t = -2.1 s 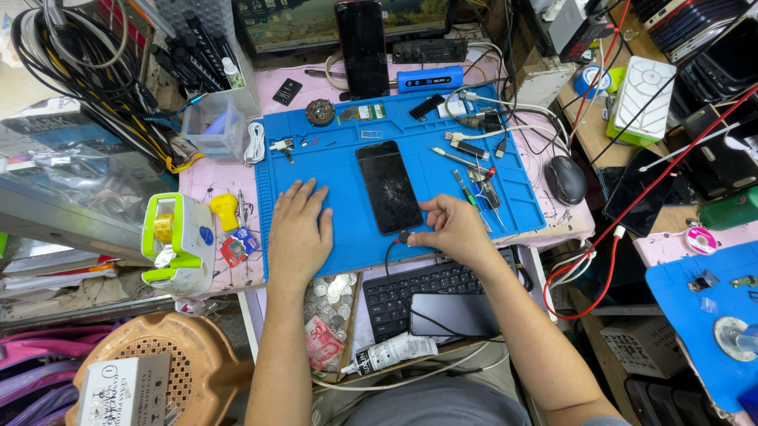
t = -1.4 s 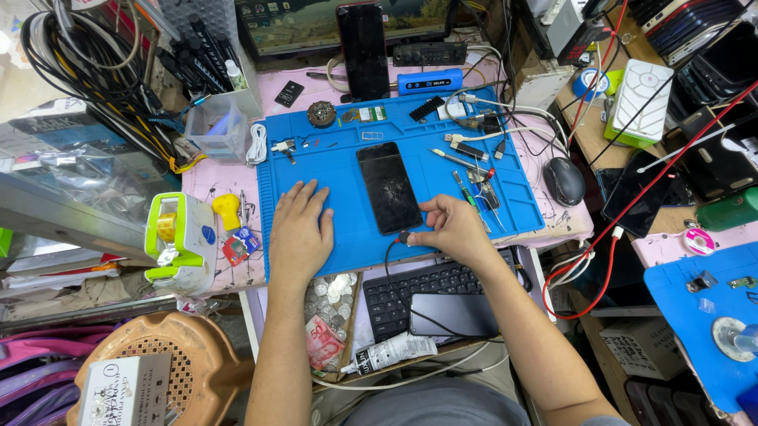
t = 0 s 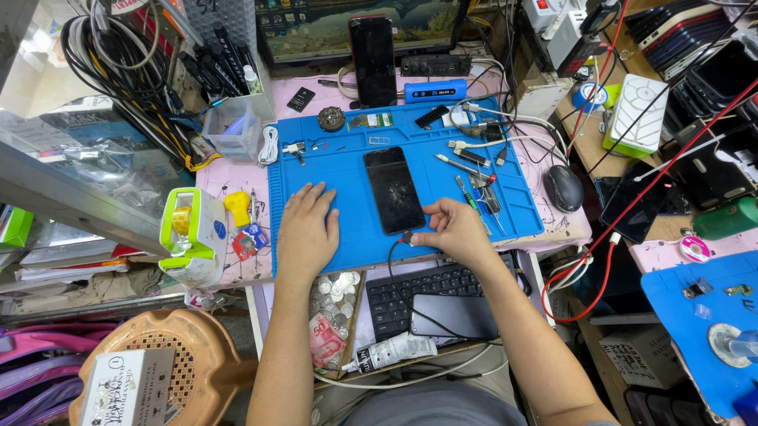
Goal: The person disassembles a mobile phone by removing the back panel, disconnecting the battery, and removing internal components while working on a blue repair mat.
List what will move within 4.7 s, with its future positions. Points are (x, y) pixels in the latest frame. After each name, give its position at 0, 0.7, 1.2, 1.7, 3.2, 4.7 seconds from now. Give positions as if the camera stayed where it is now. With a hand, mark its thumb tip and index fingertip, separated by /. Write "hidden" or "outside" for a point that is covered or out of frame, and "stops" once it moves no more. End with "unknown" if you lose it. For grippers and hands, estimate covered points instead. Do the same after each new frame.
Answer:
black charging cable: (400, 241) (401, 241) (401, 241) (401, 241) (410, 236) (421, 244)
left hand: (335, 211)/(332, 192) (335, 211)/(332, 192) (335, 212)/(332, 193) (335, 212)/(332, 192) (404, 263)/(420, 233) (421, 256)/(423, 252)
right hand: (414, 242)/(424, 216) (415, 242)/(425, 216) (414, 242)/(424, 216) (414, 242)/(424, 216) (414, 220)/(427, 211) (420, 213)/(423, 208)

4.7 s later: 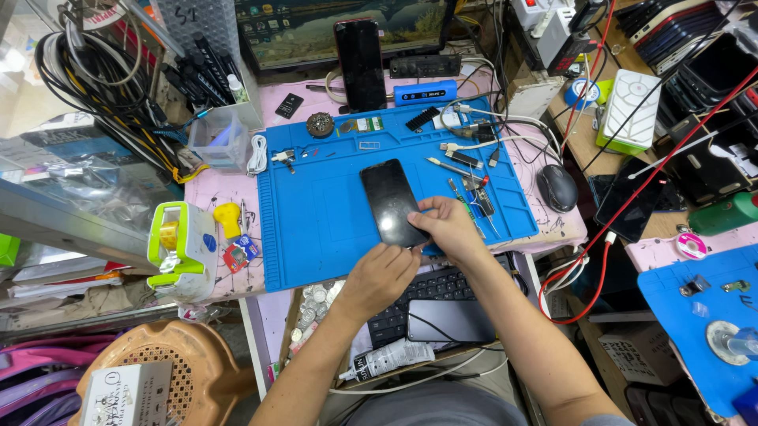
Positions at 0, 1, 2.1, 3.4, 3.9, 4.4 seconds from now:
smartphone with cracked screen: (394, 205) (391, 199) (408, 210) (378, 171) (364, 154) (361, 154)
black charging cable: (409, 251) (395, 265) stops
left hand: (412, 260)/(414, 257) (344, 208)/(354, 207) (373, 187)/(376, 178) (336, 176)/(339, 156) (355, 151)/(372, 168) (354, 157)/(366, 168)
right hand: (411, 215)/(415, 210) (422, 204)/(409, 203) (427, 197)/(395, 224) (445, 147)/(409, 141) (383, 198)/(376, 157) (384, 187)/(374, 163)

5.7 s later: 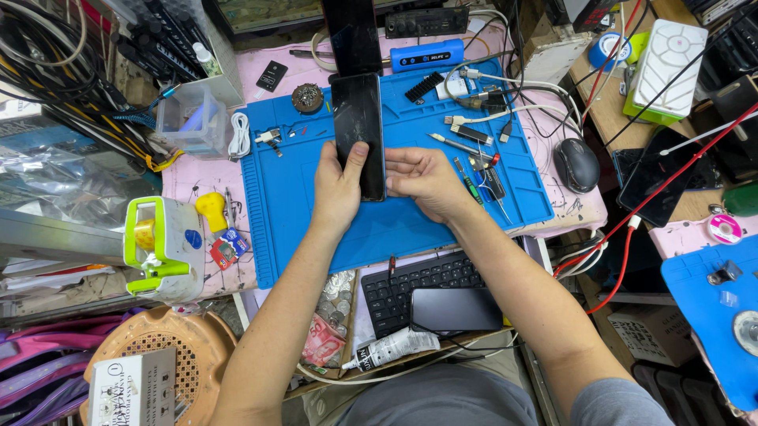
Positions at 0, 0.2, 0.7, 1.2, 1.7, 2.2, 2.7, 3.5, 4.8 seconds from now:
smartphone with cracked screen: (358, 137) (358, 136) (357, 136) (355, 137) (349, 139) (388, 177) (390, 201) (400, 193) (400, 190)
black SIM tray: hidden hidden hidden hidden hidden hidden (343, 199) hidden (283, 169)
left hand: (362, 141)/(359, 150) (361, 140)/(357, 149) (360, 140)/(355, 147) (361, 142)/(348, 149) (352, 148)/(335, 146) (367, 166)/(377, 152) (341, 158)/(346, 138) (345, 157)/(340, 148) (262, 111)/(258, 102)
right hand: (388, 180)/(376, 155) (388, 181)/(376, 156) (387, 182)/(376, 157) (388, 181)/(375, 157) (385, 181)/(379, 165) (428, 127)/(404, 128) (436, 215)/(409, 192) (412, 177)/(412, 174) (412, 173)/(413, 172)

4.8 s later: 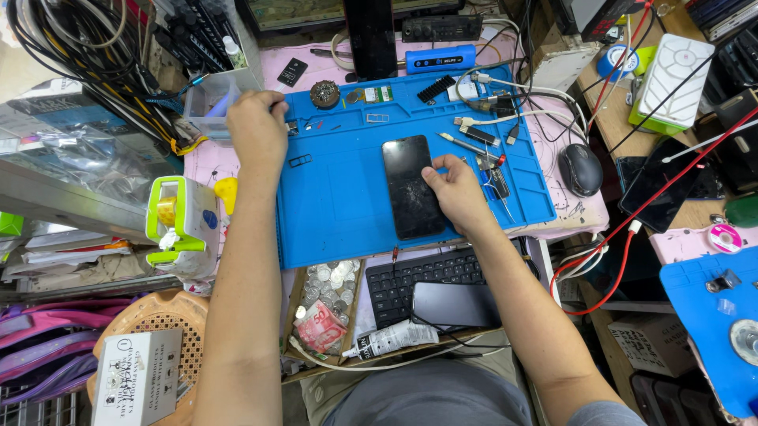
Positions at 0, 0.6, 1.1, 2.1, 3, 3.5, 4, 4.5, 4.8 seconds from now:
smartphone with cracked screen: (412, 187) (414, 187) (421, 180) (389, 137) (392, 131) (393, 136) (412, 164) (406, 167) (402, 169)
left hand: (284, 103)/(281, 95) (308, 123)/(303, 114) (388, 305)/(388, 301) (378, 167)/(372, 135) (386, 176)/(375, 128) (386, 179)/(378, 130) (386, 188)/(399, 148) (388, 147)/(382, 150) (392, 149)/(385, 151)
right hand: (425, 171)/(425, 170) (427, 170)/(428, 169) (436, 163)/(428, 159) (413, 168)/(410, 126) (422, 177)/(421, 137) (422, 175)/(423, 140) (456, 130)/(451, 110) (451, 149)/(447, 136) (451, 156)/(445, 143)

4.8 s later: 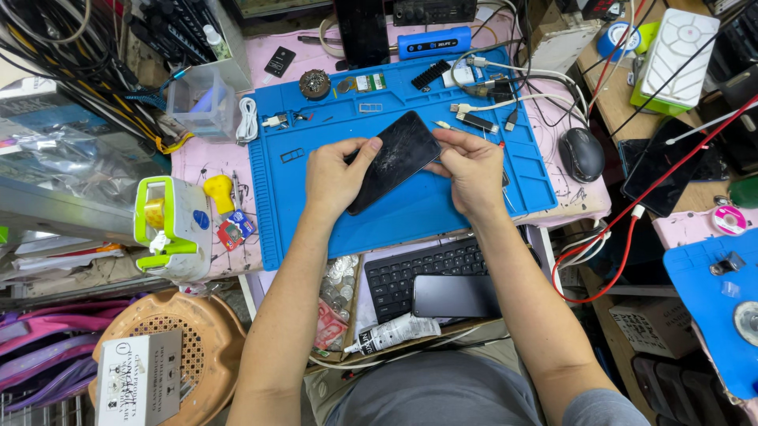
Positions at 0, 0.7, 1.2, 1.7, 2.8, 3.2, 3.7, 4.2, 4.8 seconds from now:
smartphone with cracked screen: (391, 162) (383, 201) (369, 143) (373, 161) (379, 181) (377, 178) (382, 158) (379, 159) (380, 164)
left hand: (380, 141)/(373, 144) (389, 183)/(385, 177) (353, 127)/(333, 102) (352, 121)/(353, 105) (380, 132)/(383, 111) (376, 130)/(380, 110) (403, 164)/(356, 112) (406, 180)/(359, 122) (404, 183)/(361, 125)
right hand: (441, 146)/(435, 133) (440, 177)/(431, 170) (426, 174)/(420, 158) (405, 184)/(400, 147) (425, 138)/(410, 127) (421, 126)/(405, 114) (405, 205)/(393, 155) (411, 209)/(394, 155) (410, 215)/(393, 156)

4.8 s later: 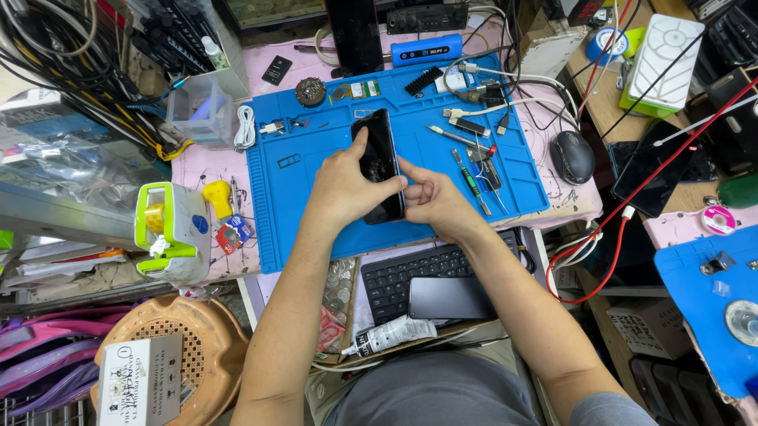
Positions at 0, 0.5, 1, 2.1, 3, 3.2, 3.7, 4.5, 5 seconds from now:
smartphone with cracked screen: (378, 167) (360, 166) (300, 167) (354, 163) (378, 181) stops
phone back cover: hidden (380, 168) (369, 174) (291, 212) stops
left hand: (401, 185)/(359, 128) (368, 175)/(345, 133) (291, 166)/(287, 133) (348, 165)/(336, 127) (379, 200)/(362, 174) (385, 213)/(364, 181) (378, 189)/(366, 154) (268, 176)/(264, 160) (256, 186)/(256, 175)
right hand: (408, 217)/(391, 159) (401, 211)/(389, 159) (397, 216)/(385, 160) (420, 196)/(422, 156) (391, 217)/(386, 175) (401, 198)/(396, 178) (406, 194)/(401, 179) stops

